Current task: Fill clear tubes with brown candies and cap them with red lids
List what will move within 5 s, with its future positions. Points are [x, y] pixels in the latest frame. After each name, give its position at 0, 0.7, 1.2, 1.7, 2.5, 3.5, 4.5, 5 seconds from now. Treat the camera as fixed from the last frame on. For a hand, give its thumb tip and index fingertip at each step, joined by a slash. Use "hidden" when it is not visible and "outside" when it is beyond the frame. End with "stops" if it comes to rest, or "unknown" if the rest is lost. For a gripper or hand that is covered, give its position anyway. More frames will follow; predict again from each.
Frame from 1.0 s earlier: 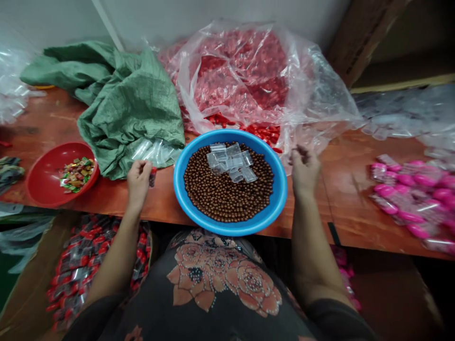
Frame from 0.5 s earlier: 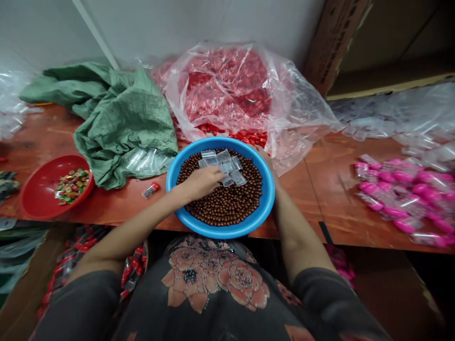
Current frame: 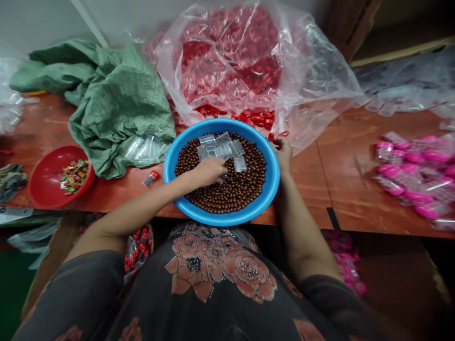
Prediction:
clear plastic tube: [222, 177] [239, 178] [245, 172] [217, 165] [228, 181] [231, 169] [209, 167] [209, 166]
red plastic lid: [274, 139] [273, 142] hidden hidden hidden [283, 157] [224, 148] [223, 150]
left hand: [221, 181]/[223, 175] [240, 186]/[239, 178] [240, 182]/[241, 169] [222, 178]/[224, 161] [228, 187]/[233, 182] [229, 179]/[231, 165] [204, 169]/[213, 160] [206, 173]/[213, 161]
right hand: [267, 140]/[268, 141] [268, 154]/[275, 145] unknown

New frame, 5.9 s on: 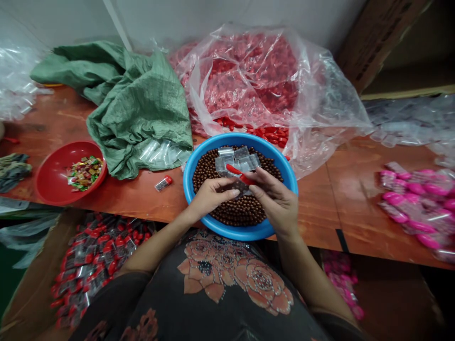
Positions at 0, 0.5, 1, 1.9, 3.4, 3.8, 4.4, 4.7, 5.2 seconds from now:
clear plastic tube: [240, 187] [236, 189] [234, 197] [225, 202] [169, 189] stops
red plastic lid: [238, 174] [233, 175] [236, 185] [229, 191] [174, 182] stops
clear plastic tube: hidden hidden hidden hidden [252, 186] [231, 198] [253, 197] [263, 196] [271, 193]
red plastic lid: hidden hidden hidden hidden hidden [319, 180] [318, 189] [320, 189] [325, 190]
left hand: [241, 193]/[246, 181] [239, 193]/[241, 182] [226, 173]/[244, 174] [230, 185]/[245, 185] [244, 188]/[255, 195] [233, 204]/[231, 194] [257, 204]/[254, 200] [261, 204]/[262, 199] [267, 201]/[271, 191]
right hand: [251, 188]/[257, 167] [232, 204]/[255, 181] [230, 205]/[250, 182] [230, 209]/[237, 190] unknown

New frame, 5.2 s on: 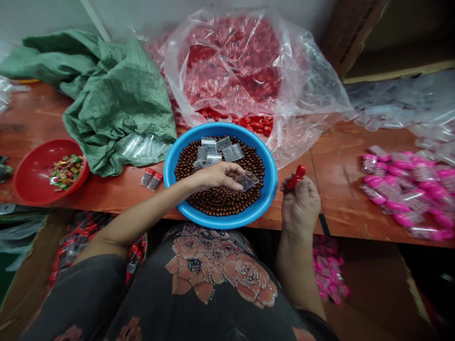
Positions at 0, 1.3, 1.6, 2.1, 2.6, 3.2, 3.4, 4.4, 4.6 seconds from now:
clear plastic tube: [247, 181] [214, 179] [211, 182] [210, 181] [210, 184] [205, 188] [205, 191] [209, 191] [207, 194]
red plastic lid: [297, 175] [227, 173] [224, 177] [215, 173] [217, 174] [210, 175] [210, 178] [213, 179] [212, 181]
left hand: [242, 189]/[247, 179] [217, 189]/[221, 172] [216, 190]/[222, 174] [218, 188]/[222, 171] [218, 191]/[221, 173] [201, 161]/[221, 176] [207, 163]/[218, 183] [219, 184]/[224, 171] [206, 169]/[221, 170]
right hand: [300, 179]/[295, 178] [231, 174]/[236, 172] [228, 180]/[226, 173] [228, 177]/[222, 168] [229, 179]/[222, 170] [209, 197]/[211, 170] [207, 199]/[208, 172] [206, 203]/[212, 169] [205, 202]/[208, 173]

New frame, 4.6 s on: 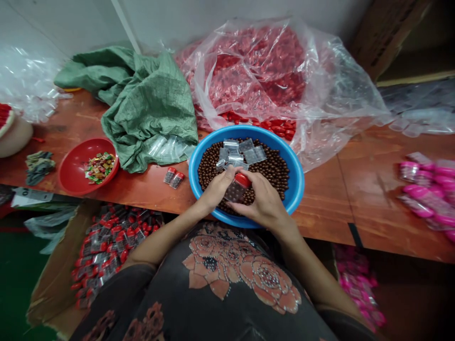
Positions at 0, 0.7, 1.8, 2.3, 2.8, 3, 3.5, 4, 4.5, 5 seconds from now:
clear plastic tube: [237, 190] [229, 197] hidden hidden hidden hidden [181, 190] stops
red plastic lid: [242, 179] [233, 187] hidden hidden hidden hidden hidden [186, 185] stops
clear plastic tube: hidden hidden [224, 168] [241, 186] [258, 186] [261, 186] [263, 172] [243, 175] [241, 172] [246, 175]
red plastic lid: hidden hidden hidden hidden hidden [287, 138] [338, 147] [267, 153] [256, 165] [255, 166]
left hand: [235, 167]/[248, 170] [228, 175]/[232, 172] [219, 175]/[224, 171] [241, 189]/[243, 186] [256, 191]/[259, 189] [259, 191]/[261, 188] [260, 181]/[258, 172] [243, 181]/[244, 168] stops
right hand: [231, 200]/[238, 170] [222, 208]/[225, 180] unknown

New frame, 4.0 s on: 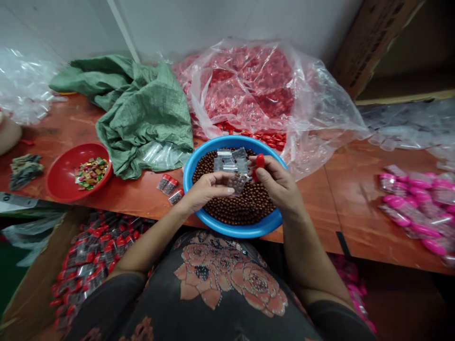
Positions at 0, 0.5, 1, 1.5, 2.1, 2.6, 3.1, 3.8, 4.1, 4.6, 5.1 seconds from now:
clear plastic tube: [236, 185] [234, 182] [239, 184] [238, 189] [233, 188] [234, 191] [230, 200] [229, 200] [223, 194] [222, 200] [223, 194]
red plastic lid: [259, 165] [249, 176] [247, 177] [244, 179] [238, 180] [239, 182] [232, 192] [232, 189] [228, 181] [229, 201] [230, 192]
left hand: [236, 191]/[238, 177] [235, 191]/[237, 179] [235, 191]/[238, 179] [238, 195]/[243, 184] [234, 195]/[237, 180] [237, 196]/[240, 182] [231, 181]/[244, 179] [230, 177]/[245, 175] [225, 172]/[242, 170] [229, 220]/[242, 187] [233, 201]/[231, 166]
right hand: [258, 168]/[253, 159] [247, 174]/[255, 169] [250, 183]/[248, 168] [249, 185]/[250, 166] [243, 195]/[237, 176] [230, 204]/[238, 178] [227, 208]/[229, 189] [226, 206]/[231, 188] [230, 209]/[236, 177] [231, 227]/[226, 185] [220, 211]/[228, 191]

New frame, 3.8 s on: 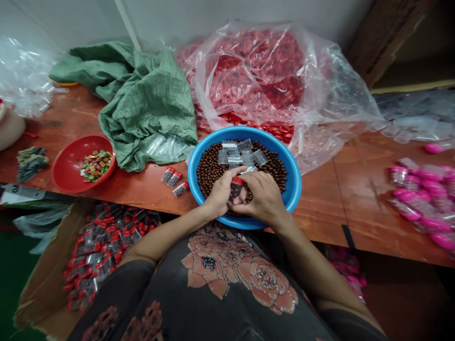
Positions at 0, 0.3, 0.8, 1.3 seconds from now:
red plastic lid: [237, 181] [234, 173] [234, 193] [236, 184]
left hand: [236, 168]/[251, 167] [231, 163]/[249, 161] [234, 212]/[248, 179] [239, 192]/[237, 157]
right hand: [232, 197]/[237, 179] [236, 200]/[242, 168] [237, 219]/[233, 177] [225, 203]/[233, 183]

